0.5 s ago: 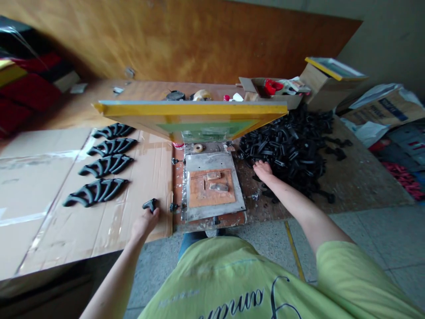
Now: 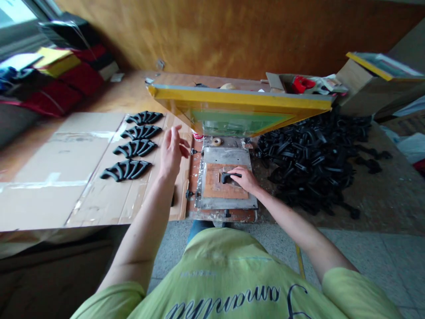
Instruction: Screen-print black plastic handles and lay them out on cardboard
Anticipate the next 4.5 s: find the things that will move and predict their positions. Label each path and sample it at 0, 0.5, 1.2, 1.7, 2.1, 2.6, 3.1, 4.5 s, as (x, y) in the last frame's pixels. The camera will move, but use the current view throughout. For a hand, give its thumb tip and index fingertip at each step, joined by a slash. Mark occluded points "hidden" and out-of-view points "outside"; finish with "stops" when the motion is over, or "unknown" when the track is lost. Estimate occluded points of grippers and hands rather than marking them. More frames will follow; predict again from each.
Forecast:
screen-printing frame with green mesh: (232, 116) (226, 174) (225, 175) (229, 149) (234, 115) (233, 116) (233, 116) (226, 175)
small squeegee: hidden (227, 150) (227, 174) (227, 146) hidden hidden hidden (229, 172)
black plastic handle: (228, 178) hidden hidden hidden (229, 177) (194, 187) (160, 194) (161, 196)
left hand: (172, 128)/(182, 129) (196, 179)/(197, 173) (199, 183)/(197, 178) unknown
right hand: (233, 176)/(228, 174) (253, 153)/(249, 151) (231, 177)/(226, 178) (240, 140)/(242, 128) (239, 168)/(244, 168) (234, 181)/(230, 182) (264, 172)/(257, 168) (231, 176)/(229, 178)

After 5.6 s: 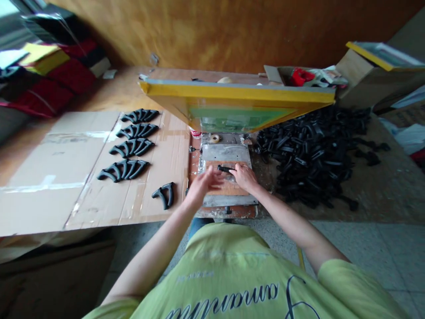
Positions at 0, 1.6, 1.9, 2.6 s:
screen-printing frame with green mesh: (231, 109) (227, 172) stops
small squeegee: hidden (227, 146) (226, 153) (229, 179)
black plastic handle: (227, 169) (151, 198) stops
left hand: (208, 162)/(216, 166) (191, 175)/(194, 171) unknown
right hand: (228, 174)/(232, 174) (251, 159)/(247, 162) (227, 157)/(227, 149) (230, 179)/(226, 179)

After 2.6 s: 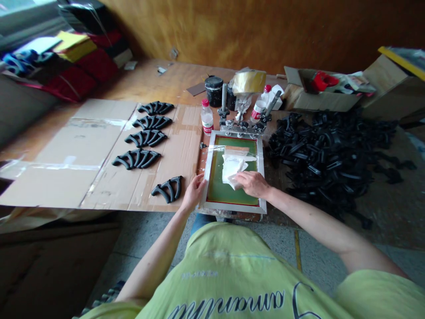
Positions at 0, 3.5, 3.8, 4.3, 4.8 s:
screen-printing frame with green mesh: (234, 172) hidden (236, 172) (240, 164) (253, 111)
small squeegee: (237, 180) (240, 182) (237, 181) (240, 134) (240, 134)
right hand: (238, 179)/(234, 179) (244, 180)/(238, 182) (241, 181)/(234, 179) (269, 129)/(271, 123) (240, 173)/(241, 174)

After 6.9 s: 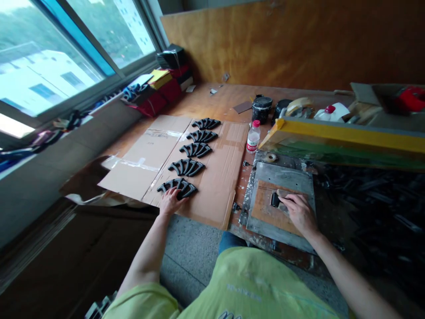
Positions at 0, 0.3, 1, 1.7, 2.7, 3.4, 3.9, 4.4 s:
screen-printing frame with green mesh: (329, 146) (329, 146) (309, 202) (283, 202) (324, 188) (327, 146) stops
small squeegee: (303, 164) (303, 164) (303, 164) (296, 217) (315, 158) hidden hidden hidden
black plastic handle: (278, 200) (281, 201) hidden hidden (303, 215) (245, 193) (217, 194) (219, 198)
left hand: (187, 197)/(182, 190) (188, 197)/(181, 187) (250, 177)/(256, 177) (251, 205)/(247, 195) (249, 161)/(261, 165) (247, 198)/(245, 203) (222, 198)/(214, 203) (220, 196)/(214, 200)
right hand: (286, 203)/(278, 198) (282, 202)/(276, 194) (334, 191)/(328, 186) (292, 209)/(288, 213) unknown

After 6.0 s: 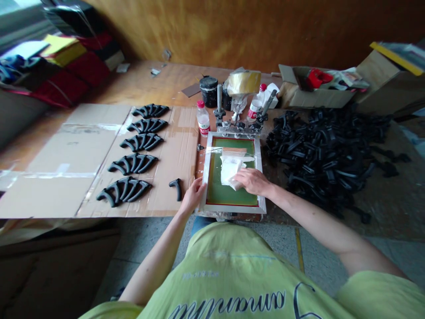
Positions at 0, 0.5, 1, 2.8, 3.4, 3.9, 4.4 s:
screen-printing frame with green mesh: (234, 173) (234, 173) (252, 125) (239, 169) (234, 172) (234, 172) (250, 143)
small squeegee: (237, 181) (236, 164) (241, 107) (241, 107) (235, 181) (237, 175) (241, 120)
left hand: (207, 184)/(205, 179) (206, 183)/(204, 178) (180, 120)/(198, 124) (191, 163)/(201, 162) (207, 184)/(204, 177) (207, 184)/(204, 177) (182, 129)/(199, 133)
right hand: (241, 178)/(235, 180) (233, 171)/(231, 165) (251, 163)/(255, 164) unknown

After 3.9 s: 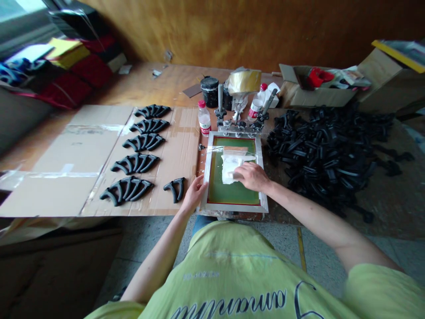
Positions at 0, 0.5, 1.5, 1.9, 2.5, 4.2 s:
screen-printing frame with green mesh: (235, 171) (251, 141) (249, 109) (249, 109) (238, 169) (249, 143)
small squeegee: (238, 173) (242, 119) stops
black plastic handle: hidden (238, 174) (197, 185) (168, 192) stops
black plastic handle: hidden hidden hidden (247, 162) hidden (238, 173)
left hand: (208, 183)/(206, 176) (184, 127)/(200, 132) unknown

